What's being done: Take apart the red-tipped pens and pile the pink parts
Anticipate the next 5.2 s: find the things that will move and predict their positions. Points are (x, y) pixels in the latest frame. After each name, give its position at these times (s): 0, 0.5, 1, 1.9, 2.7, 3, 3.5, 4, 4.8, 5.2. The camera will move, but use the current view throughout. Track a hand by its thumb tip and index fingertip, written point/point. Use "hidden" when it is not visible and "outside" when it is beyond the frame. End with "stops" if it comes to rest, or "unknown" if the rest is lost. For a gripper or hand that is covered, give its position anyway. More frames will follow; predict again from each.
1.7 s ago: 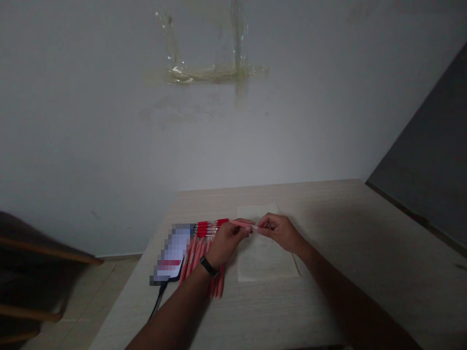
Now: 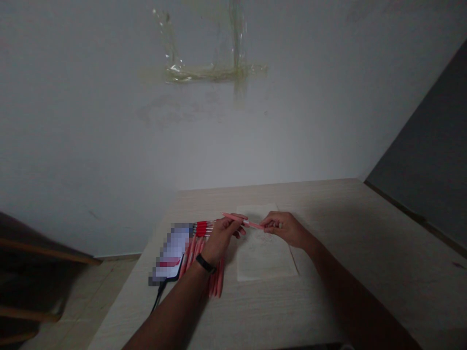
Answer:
pink pen: (249, 223) (249, 223) (250, 226) (286, 223) (284, 225) stops
left hand: (243, 220)/(248, 220) (246, 221)/(249, 222) (248, 223)/(247, 227) (250, 252)/(253, 241) (251, 251)/(252, 241) (252, 251)/(253, 241) (252, 248)/(251, 242) (252, 248)/(252, 242) (223, 241)/(226, 236) (226, 239)/(228, 240)
right hand: (264, 230)/(261, 227) (262, 233)/(259, 229) (257, 239)/(257, 236) (288, 227)/(289, 225) (285, 226)/(286, 224) (286, 226)/(287, 223) (286, 225)/(288, 222) (284, 227)/(285, 224) (281, 221)/(284, 222) (282, 223)/(284, 223)

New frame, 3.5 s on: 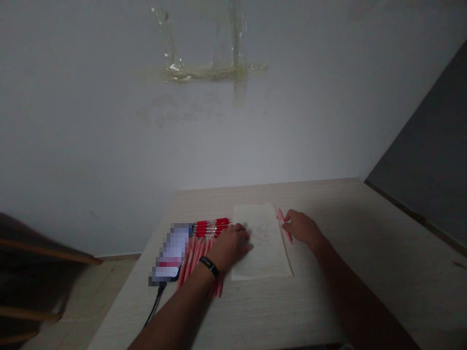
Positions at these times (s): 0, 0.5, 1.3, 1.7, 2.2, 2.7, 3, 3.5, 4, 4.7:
pink pen: (285, 225) (283, 224) (278, 212) stops
pink pen barrel: hidden hidden hidden hidden (222, 279) (251, 256) (257, 224) (257, 224) (254, 227) (256, 229)
pink pen cap: hidden hidden hidden hidden (225, 253) (238, 234) (236, 220) (242, 227) (243, 231) (244, 232)
left hand: (252, 247)/(251, 242) (252, 248)/(252, 241) (223, 241)/(226, 236) (226, 239)/(228, 240) (226, 238)/(229, 238) (234, 228)/(238, 230) (236, 221)/(235, 221) (246, 229)/(245, 229) (247, 230)/(248, 233) (248, 232)/(250, 238)
right hand: (286, 225)/(288, 222) (284, 226)/(285, 223) (281, 221)/(284, 222) (282, 222)/(284, 222) (283, 224)/(285, 223) (282, 221)/(285, 223) (271, 219)/(272, 228) (266, 220)/(269, 230) (260, 222)/(263, 236) (260, 225)/(263, 237)

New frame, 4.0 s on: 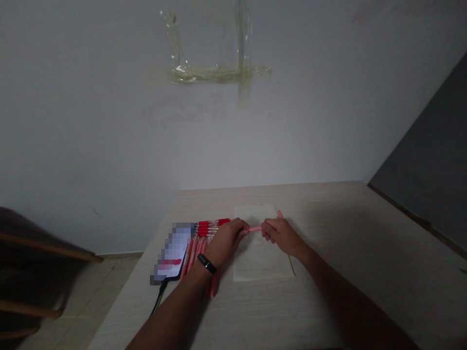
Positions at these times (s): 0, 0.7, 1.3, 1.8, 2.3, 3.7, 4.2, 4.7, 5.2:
left hand: (249, 231)/(249, 234) (250, 234)/(251, 240) (254, 231)/(255, 233) (254, 233)/(256, 243) (252, 231)/(253, 236) stops
right hand: (262, 224)/(265, 238) (262, 226)/(265, 239) (266, 221)/(265, 240) (261, 227)/(265, 241) (263, 228)/(265, 237) (260, 232)/(260, 230) (260, 232)/(259, 236) (261, 235)/(261, 233) (263, 234)/(263, 232)

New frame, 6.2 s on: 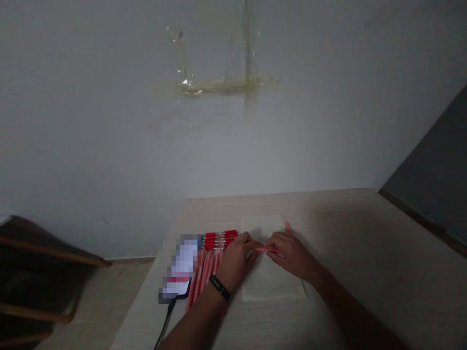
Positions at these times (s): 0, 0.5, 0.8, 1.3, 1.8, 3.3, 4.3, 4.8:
pink pen barrel: (269, 250) (275, 252) (275, 251) (281, 244) (280, 244) (271, 250) (282, 239) (286, 233)
pink pen cap: (257, 250) (258, 252) (259, 249) (252, 243) (251, 264) hidden hidden hidden
white pen refill: hidden hidden hidden (270, 238) (269, 239) (264, 253) (266, 247) (263, 245)
left hand: (259, 251)/(265, 245) (260, 253)/(265, 251) (260, 252)/(263, 248) (255, 245)/(254, 244) (254, 252)/(254, 247) (261, 256)/(265, 254) (257, 253)/(259, 255) (255, 253)/(257, 254)
right hand: (268, 251)/(270, 252) (272, 254)/(269, 252) (275, 255)/(265, 251) (283, 246)/(274, 244) (282, 247)/(274, 244) (270, 253)/(268, 253) (280, 241)/(277, 240) (285, 237)/(281, 236)

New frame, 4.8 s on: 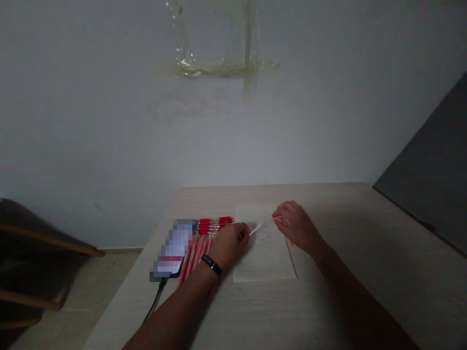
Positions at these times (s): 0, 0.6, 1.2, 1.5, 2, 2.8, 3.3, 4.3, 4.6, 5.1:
pink pen barrel: (279, 218) (271, 230) stops
white pen refill: (255, 229) (253, 227) (255, 229) (255, 228) (255, 230) (257, 234) (256, 230) (256, 230) (257, 232) (264, 240)
left hand: (248, 237)/(249, 238) (248, 237)/(248, 237) (247, 238)/(249, 239) (247, 238)/(249, 238) (247, 238)/(249, 239) (246, 239)/(252, 239) (245, 237)/(249, 239) (246, 238)/(250, 238) (245, 240)/(250, 239) (251, 244)/(258, 244)
right hand: (277, 221)/(274, 220) (266, 233)/(266, 231) (270, 234)/(269, 230) (271, 230)/(271, 231) (273, 229)/(272, 228) (268, 230)/(267, 229) (277, 227)/(278, 230) (275, 233)/(279, 236) (274, 228)/(273, 227) (266, 244)/(264, 244)

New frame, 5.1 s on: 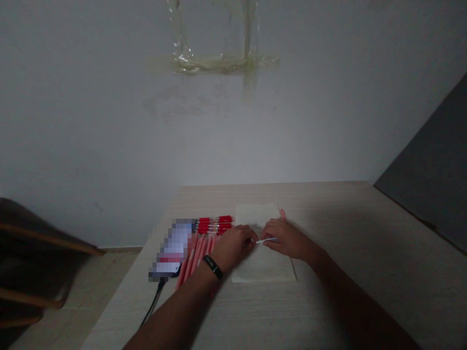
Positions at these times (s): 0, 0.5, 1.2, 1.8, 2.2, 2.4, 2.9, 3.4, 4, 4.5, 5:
pink pen barrel: (269, 228) (266, 229) (266, 229) (270, 229) (271, 229) (270, 230) (271, 232) (272, 230) (272, 227) (260, 234) (265, 230)
left hand: (250, 243)/(258, 244) (248, 238)/(250, 234) (244, 240)/(246, 234) (242, 243)/(244, 235) (242, 244)/(244, 235) (242, 244)/(244, 236) (242, 244)/(244, 238) (241, 243)/(244, 238) (243, 239)/(246, 234) (251, 241)/(255, 234) (256, 238)/(257, 232)
right hand: (266, 243)/(264, 243) (273, 239)/(273, 239) (273, 240)/(272, 240) (275, 228)/(277, 231) (276, 228)/(276, 230) (276, 228)/(276, 230) (278, 231)/(277, 232) (278, 229)/(277, 231) (276, 228)/(274, 228) (260, 235)/(262, 236) (262, 228)/(266, 228)

